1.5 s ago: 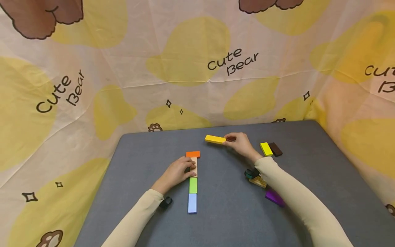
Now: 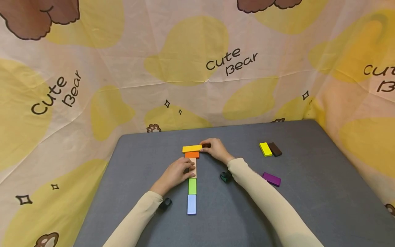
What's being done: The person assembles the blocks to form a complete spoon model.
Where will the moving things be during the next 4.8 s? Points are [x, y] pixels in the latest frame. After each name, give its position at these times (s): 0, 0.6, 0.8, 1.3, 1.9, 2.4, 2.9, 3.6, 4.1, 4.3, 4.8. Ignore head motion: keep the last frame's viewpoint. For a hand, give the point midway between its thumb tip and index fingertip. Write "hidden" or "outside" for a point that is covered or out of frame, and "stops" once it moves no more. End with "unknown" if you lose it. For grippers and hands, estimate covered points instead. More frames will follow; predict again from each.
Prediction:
right hand: [196, 147] [196, 148] [196, 148] [197, 148] [198, 148] [211, 146] [242, 141] [265, 143] [267, 147] [267, 147] [264, 147]

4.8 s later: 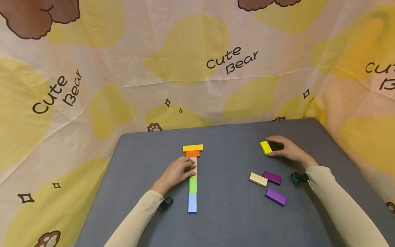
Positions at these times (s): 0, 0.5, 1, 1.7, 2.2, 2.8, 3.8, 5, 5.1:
short bright yellow block: [266, 148] [266, 148] [265, 147] [254, 143] [234, 138] [215, 138] [205, 138] stops
right hand: [265, 147] [264, 148] [263, 147] [253, 142] [232, 138] [212, 137] [202, 137] stops

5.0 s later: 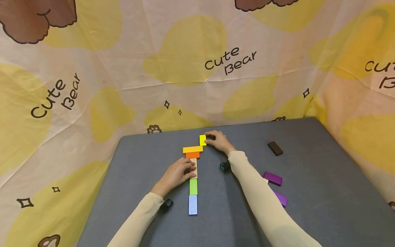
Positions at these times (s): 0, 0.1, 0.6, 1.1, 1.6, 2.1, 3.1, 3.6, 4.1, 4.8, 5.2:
dark brown block: [275, 148] [275, 148] [275, 148] [275, 148] [275, 148] [275, 148] [274, 149] [273, 148] [257, 144] [209, 136] [188, 137]
right hand: [201, 137] [201, 137] [201, 137] [201, 137] [222, 137] [272, 137] [274, 148] [272, 148] [256, 144] [208, 136] [186, 136]

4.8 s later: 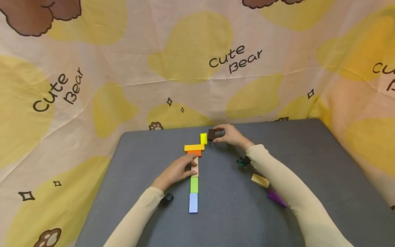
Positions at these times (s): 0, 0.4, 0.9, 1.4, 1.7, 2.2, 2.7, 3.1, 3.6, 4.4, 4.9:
dark brown block: [211, 134] [190, 135] [185, 138] stops
right hand: [210, 135] [188, 134] [183, 138] [183, 139] [183, 138] [181, 137] [181, 138] [182, 136] [192, 134] [247, 160] [257, 178]

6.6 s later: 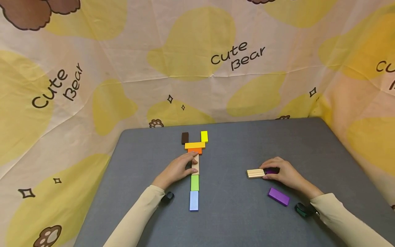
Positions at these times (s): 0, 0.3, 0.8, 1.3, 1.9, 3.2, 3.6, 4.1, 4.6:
striped natural wood block: [256, 173] [250, 171] [234, 157] [214, 143] [194, 137] stops
right hand: [258, 173] [253, 170] [237, 157] [216, 143] [195, 138] [196, 138] [195, 138] [198, 135] [200, 134]

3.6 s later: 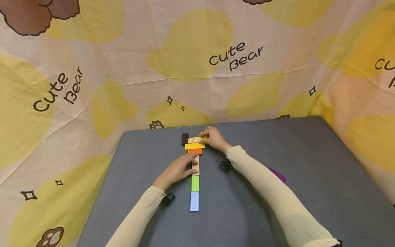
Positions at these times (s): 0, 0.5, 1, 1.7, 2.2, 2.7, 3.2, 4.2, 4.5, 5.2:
right hand: [195, 139] [198, 136] [200, 135] [199, 135] [197, 137] [198, 137] [198, 136] [254, 151] [271, 168] [274, 178]

